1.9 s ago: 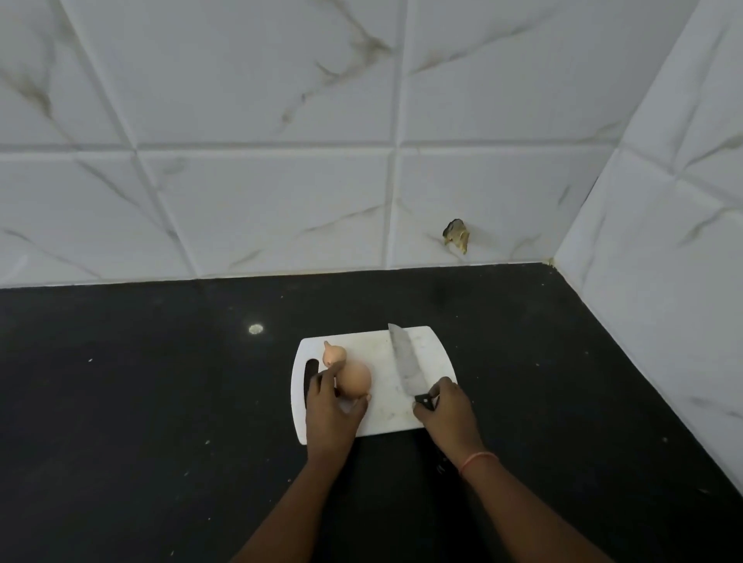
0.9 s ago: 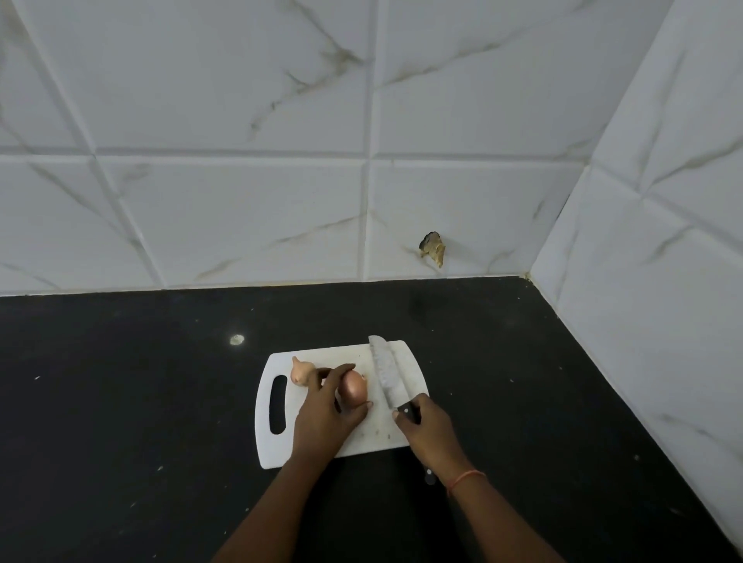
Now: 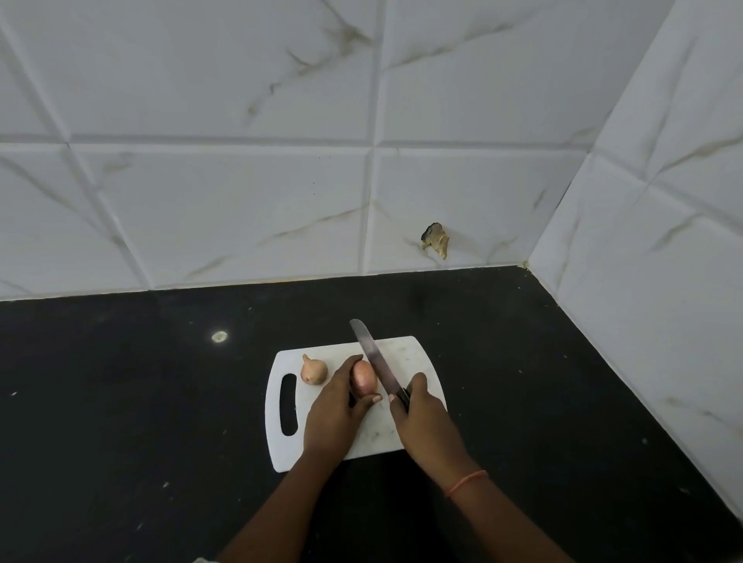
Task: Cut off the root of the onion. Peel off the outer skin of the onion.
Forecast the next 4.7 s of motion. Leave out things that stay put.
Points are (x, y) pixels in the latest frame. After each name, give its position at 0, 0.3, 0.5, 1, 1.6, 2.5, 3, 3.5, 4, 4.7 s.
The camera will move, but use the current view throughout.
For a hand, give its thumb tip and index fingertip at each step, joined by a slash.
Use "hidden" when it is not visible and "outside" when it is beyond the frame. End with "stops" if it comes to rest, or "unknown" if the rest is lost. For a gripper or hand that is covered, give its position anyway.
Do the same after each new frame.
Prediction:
black-handled kitchen knife: (391, 384) (393, 391) (399, 390) (394, 374) (397, 377) (392, 390) (418, 382) (419, 386) (398, 374) (398, 374)
right hand: (392, 391)/(405, 396) (391, 391)/(398, 399) (398, 389)/(406, 402) (393, 383)/(403, 397) (397, 391)/(405, 403) (387, 397)/(396, 406) (409, 391)/(414, 404) (416, 405)/(417, 389) (373, 384)/(370, 381) (372, 383)/(366, 383)

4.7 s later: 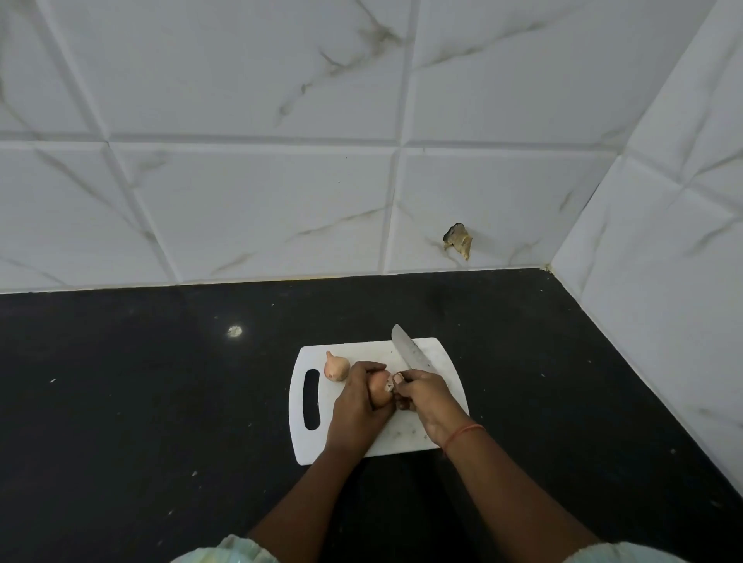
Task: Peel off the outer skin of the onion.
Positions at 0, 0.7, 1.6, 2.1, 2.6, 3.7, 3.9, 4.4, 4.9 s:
large red onion: (381, 388) (377, 387) (391, 359) (379, 358) (382, 361) (377, 350) (378, 351) (368, 345) (372, 339)
left hand: (398, 400)/(382, 371) (395, 395)/(374, 368) (383, 339)/(405, 352) (371, 340)/(387, 337) (378, 344)/(389, 340) (381, 338)/(389, 336) (373, 334)/(395, 342) (359, 328)/(377, 337) (363, 325)/(383, 322)
right hand: (393, 382)/(388, 382) (395, 371)/(390, 377) (419, 333)/(412, 333) (390, 347)/(390, 332) (399, 345)/(392, 344) (393, 338)/(392, 333) (392, 338)/(390, 333) (411, 327)/(406, 325) (391, 331)/(394, 324)

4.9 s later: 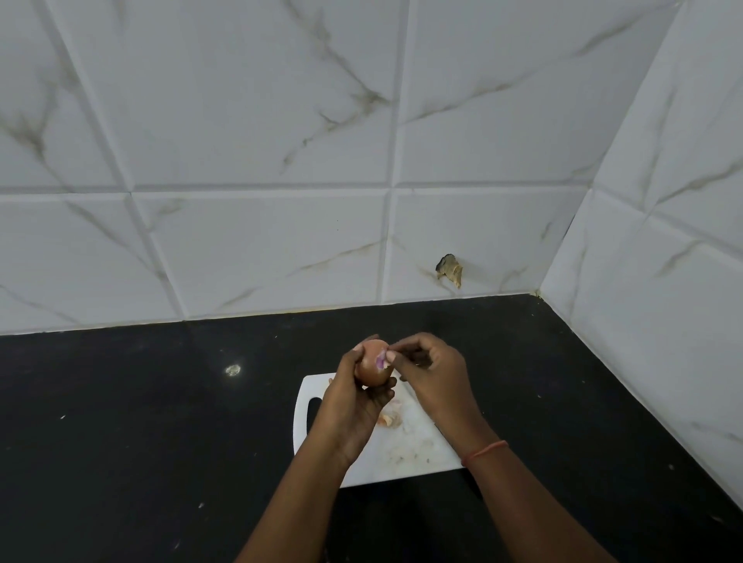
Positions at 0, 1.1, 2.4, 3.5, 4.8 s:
large red onion: (373, 362) (365, 364) (365, 358) (361, 349) (360, 366)
left hand: (364, 349)/(382, 346) (355, 346)/(381, 345) (356, 339)/(382, 342) (341, 331)/(366, 335) (354, 370)/(357, 344)
right hand: (390, 353)/(392, 347) (415, 353)/(421, 355) (395, 341)/(390, 344) (386, 341)/(395, 336) (387, 343)/(382, 344)

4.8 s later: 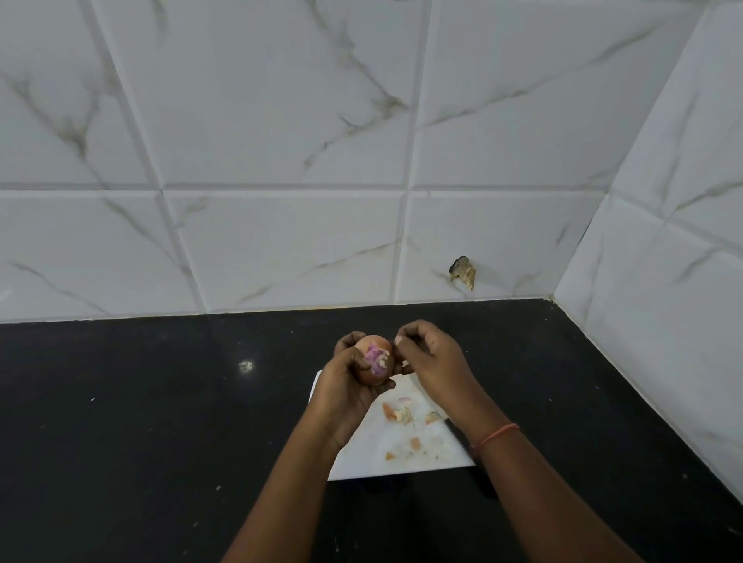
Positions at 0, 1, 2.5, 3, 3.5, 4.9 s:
large red onion: (374, 360) (375, 359) (371, 341) (371, 343) (373, 346) (370, 351)
left hand: (367, 363)/(371, 339) (368, 340)/(380, 337) (361, 330)/(363, 320) (363, 333)/(363, 322) (355, 335)/(367, 322) (371, 345)/(374, 325)
right hand: (400, 338)/(395, 339) (397, 339)/(394, 339) (377, 337)/(383, 333) (379, 334)/(385, 335) (399, 327)/(396, 326) (395, 338)/(389, 342)

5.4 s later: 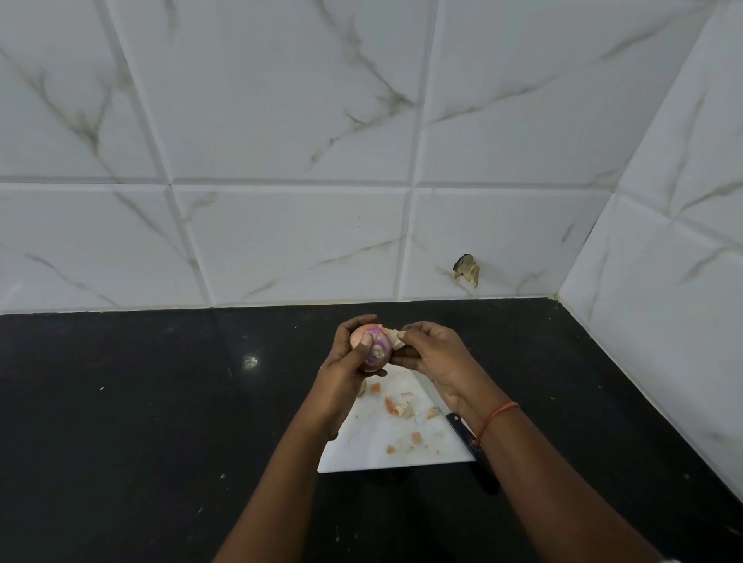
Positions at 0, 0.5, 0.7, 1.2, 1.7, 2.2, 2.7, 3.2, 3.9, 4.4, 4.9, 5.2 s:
large piece of onion skin: (395, 338) (375, 330) (373, 330) (390, 325) (389, 324) (395, 322) (423, 314) (379, 418) stops
left hand: (374, 338)/(377, 321) (355, 323)/(365, 324) (370, 328)/(367, 321) (371, 342)/(376, 324) (367, 329)/(375, 329) (349, 329)/(368, 337) (353, 335)/(363, 337) (372, 338)/(374, 329) (363, 327)/(369, 338) (369, 325)/(372, 329) (368, 327)/(372, 330) (360, 323)/(367, 328)
right hand: (397, 333)/(392, 336) (380, 342)/(379, 328) (381, 338)/(378, 330) (404, 325)/(401, 323) (404, 323)/(401, 321) (411, 320)/(406, 317) (431, 318)/(427, 315) (389, 334)/(386, 328) (398, 335)/(403, 324) (384, 344)/(385, 329) (379, 344)/(383, 333) (385, 341)/(388, 335)

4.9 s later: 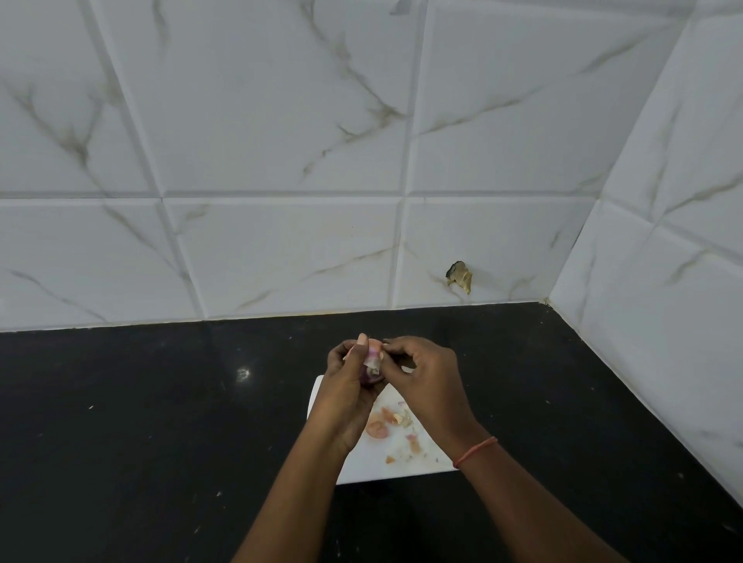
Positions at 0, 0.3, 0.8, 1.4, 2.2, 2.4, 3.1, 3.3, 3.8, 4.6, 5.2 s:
right hand: (377, 354)/(381, 342) (383, 350)/(386, 344) (380, 351)/(382, 345) (379, 351)/(387, 352) (386, 351)/(386, 341) (394, 344)/(391, 341) (385, 347)/(388, 329) (375, 353)/(377, 342) (376, 358)/(379, 343) (385, 348)/(383, 341) (399, 338)/(397, 336)

